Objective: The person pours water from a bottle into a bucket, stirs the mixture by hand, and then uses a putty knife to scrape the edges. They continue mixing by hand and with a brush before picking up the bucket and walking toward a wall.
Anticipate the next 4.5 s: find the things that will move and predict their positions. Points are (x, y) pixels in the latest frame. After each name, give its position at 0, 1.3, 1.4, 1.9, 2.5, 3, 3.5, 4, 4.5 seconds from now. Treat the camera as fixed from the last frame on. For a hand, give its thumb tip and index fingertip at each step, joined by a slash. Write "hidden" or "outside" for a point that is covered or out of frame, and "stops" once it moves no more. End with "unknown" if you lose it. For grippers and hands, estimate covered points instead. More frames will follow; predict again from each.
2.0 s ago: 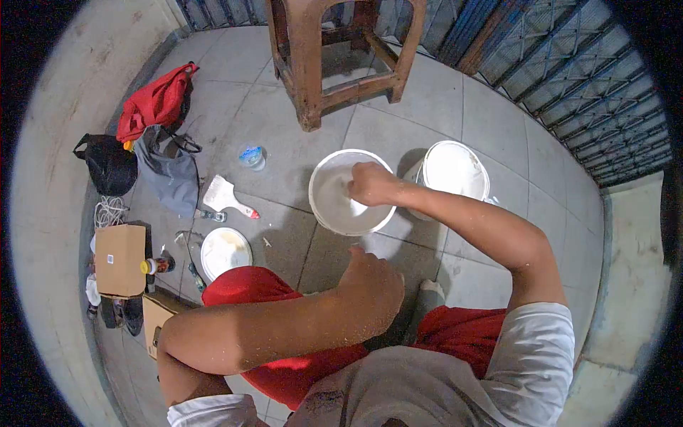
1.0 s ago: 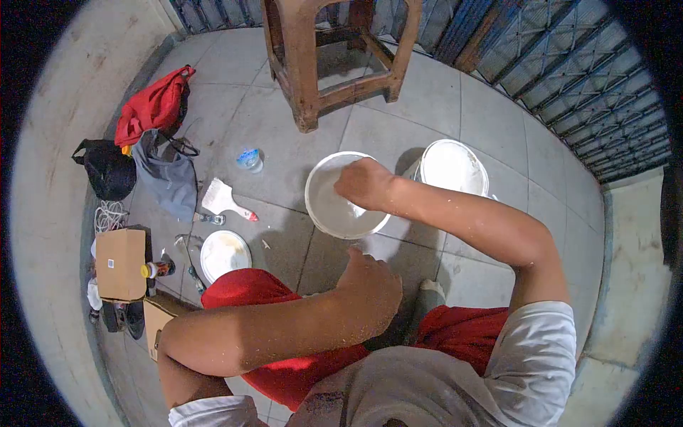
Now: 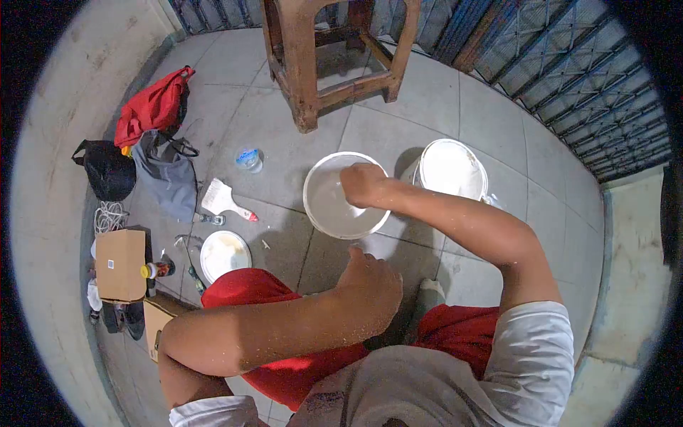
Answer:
left hand: (382, 305)/(380, 283) (379, 301)/(378, 283) (379, 301)/(379, 284) (381, 303)/(380, 283) (389, 302)/(377, 276) (383, 301)/(378, 280) (379, 300)/(376, 280) (316, 240)/(325, 238) (329, 224)/(329, 214)
right hand: (354, 190)/(357, 187) (360, 216)/(359, 211) (364, 213)/(364, 206) (356, 202)/(356, 194) (348, 195)/(349, 195) (353, 201)/(354, 200) (353, 189)/(352, 188) (344, 196)/(342, 192) (349, 224)/(348, 222)

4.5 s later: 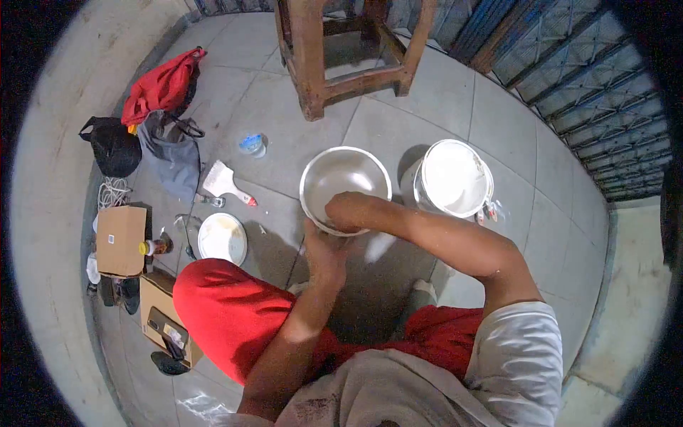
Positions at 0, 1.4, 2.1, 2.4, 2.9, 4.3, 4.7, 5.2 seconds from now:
left hand: (323, 218)/(325, 207) (314, 218)/(321, 209) (319, 216)/(338, 207) (317, 217)/(335, 209) (309, 213)/(319, 208) stops
right hand: (344, 218)/(344, 215) (351, 212)/(350, 209) (357, 214)/(358, 210) (350, 213)/(351, 212) (346, 187)/(348, 184) (348, 221)/(348, 217) (342, 182)/(342, 178) (341, 215)/(338, 210)

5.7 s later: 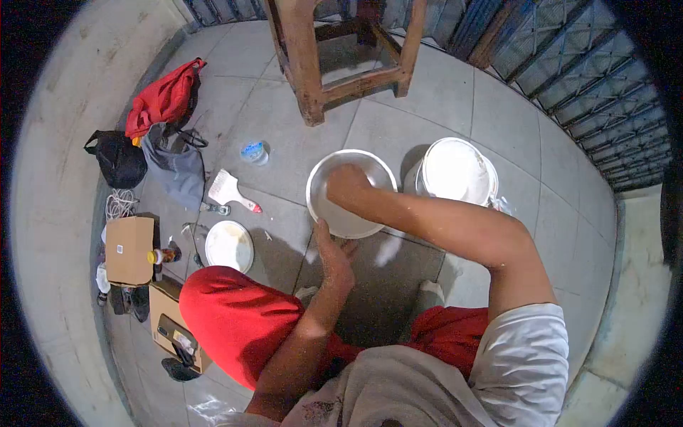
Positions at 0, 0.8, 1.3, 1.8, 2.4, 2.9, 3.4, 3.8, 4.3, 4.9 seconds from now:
white paint bucket with handle: (351, 194) (350, 195) (351, 196) (349, 195) (351, 196) (352, 197) (357, 193) (363, 189) (370, 185) (369, 183)
paint-coated brush with wooden handle: hidden hidden hidden hidden hidden (367, 185) (391, 187) (397, 180) (397, 175) (393, 180)
left hand: (319, 217)/(325, 215) (321, 216)/(326, 212) (318, 218)/(329, 215) (319, 217)/(323, 214) (317, 219)/(327, 214) (318, 219)/(331, 212) (327, 218)/(335, 212) (334, 214)/(342, 208) stops
right hand: (343, 190)/(342, 187) (354, 189)/(357, 186) (340, 225)/(340, 219) (342, 188)/(343, 184) (348, 219)/(349, 216) (414, 201)/(408, 195) (426, 201)/(419, 195) (431, 195)/(425, 188) (434, 193)/(429, 185) (428, 193)/(424, 189)

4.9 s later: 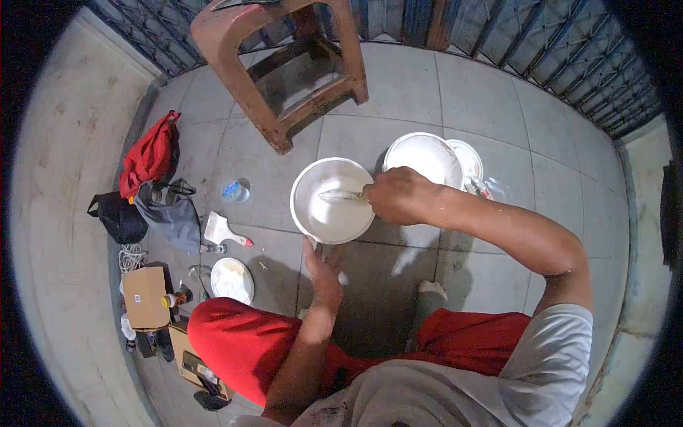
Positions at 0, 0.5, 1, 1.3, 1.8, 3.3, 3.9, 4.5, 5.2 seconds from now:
paint-coated brush with wooden handle: (345, 195) (319, 207) (322, 198) (316, 184) (321, 184) (328, 189) (376, 177) (501, 127) (475, 164)
left hand: (303, 237)/(313, 229) (295, 233)/(304, 223) (294, 233)/(301, 223) (297, 232)/(301, 222) (296, 232)/(304, 222) (299, 232)/(305, 223) (307, 235)/(304, 224) (308, 232)/(302, 228) (318, 228)/(303, 226)
right hand: (383, 201)/(381, 197) (333, 208)/(341, 206) (346, 193)/(346, 189) (342, 189)/(340, 188) (345, 189)/(340, 186) (354, 181)/(355, 180) (404, 169)/(416, 178) (527, 131)/(529, 144) (494, 165)/(496, 176)

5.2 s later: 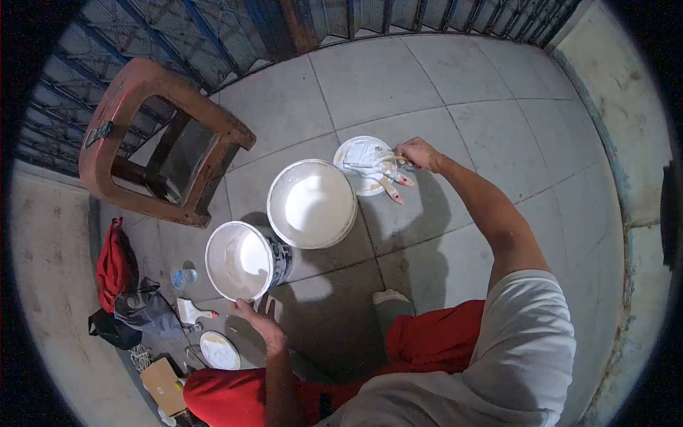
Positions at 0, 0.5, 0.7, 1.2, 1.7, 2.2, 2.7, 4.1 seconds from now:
wide white brush with red-tipped handle: (194, 313) (194, 313) (194, 313) (194, 313) (189, 311) (185, 309) (122, 301) hidden
left hand: (236, 298)/(234, 294) (236, 299)/(235, 295) (235, 299)/(235, 295) (236, 326)/(218, 314) (193, 316)/(188, 310) (188, 309)/(185, 308) (123, 330)/(125, 332) (217, 292)/(214, 287)
right hand: (398, 149)/(405, 159) (397, 159)/(404, 163) (396, 161)/(399, 160) (379, 95)/(383, 91) (289, 124)/(293, 116) (246, 161)/(245, 154) (150, 290)/(167, 289) (252, 272)/(255, 268)

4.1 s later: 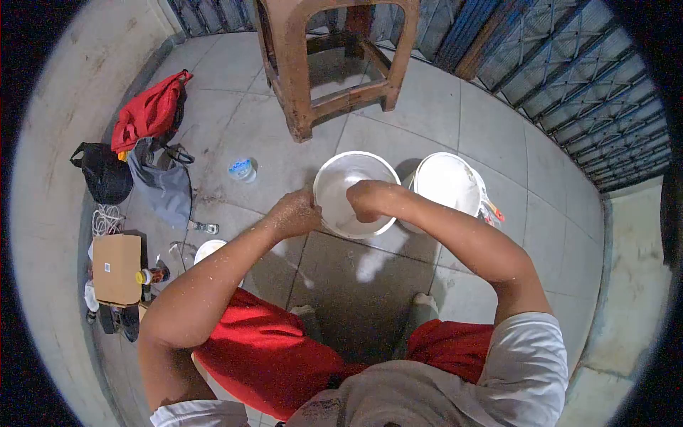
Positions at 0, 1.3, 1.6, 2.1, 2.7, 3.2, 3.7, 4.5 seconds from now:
left hand: (323, 208)/(314, 200) (313, 186)/(320, 198) (307, 179)/(315, 191) (346, 152)/(346, 172) unknown

